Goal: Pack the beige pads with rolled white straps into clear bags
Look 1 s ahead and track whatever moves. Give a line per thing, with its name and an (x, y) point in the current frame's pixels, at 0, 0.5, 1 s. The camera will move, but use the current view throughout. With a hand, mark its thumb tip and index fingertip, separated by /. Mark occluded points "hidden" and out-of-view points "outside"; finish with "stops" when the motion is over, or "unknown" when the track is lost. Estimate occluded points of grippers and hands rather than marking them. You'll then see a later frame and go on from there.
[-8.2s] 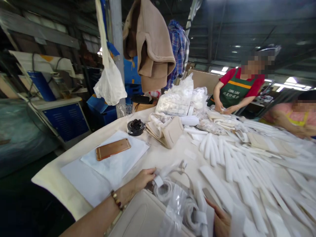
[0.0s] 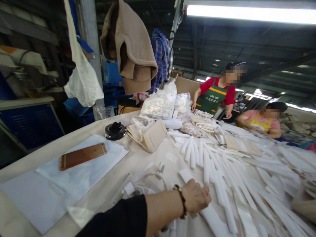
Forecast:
flat white foam strip: (203, 205) (216, 211) outside
left hand: (202, 201)/(204, 198) (199, 193)/(205, 189) outside

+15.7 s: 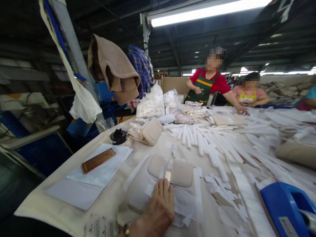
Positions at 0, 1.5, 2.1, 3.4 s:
clear plastic bag: (156, 201) (155, 193) (156, 193) (154, 188)
left hand: (169, 198)/(171, 186) (162, 200)/(168, 192) (162, 201)/(167, 193) (163, 195)/(167, 193)
right hand: (159, 213)/(157, 193) (176, 163)/(173, 165) (176, 161)/(175, 165) (177, 162)/(175, 163)

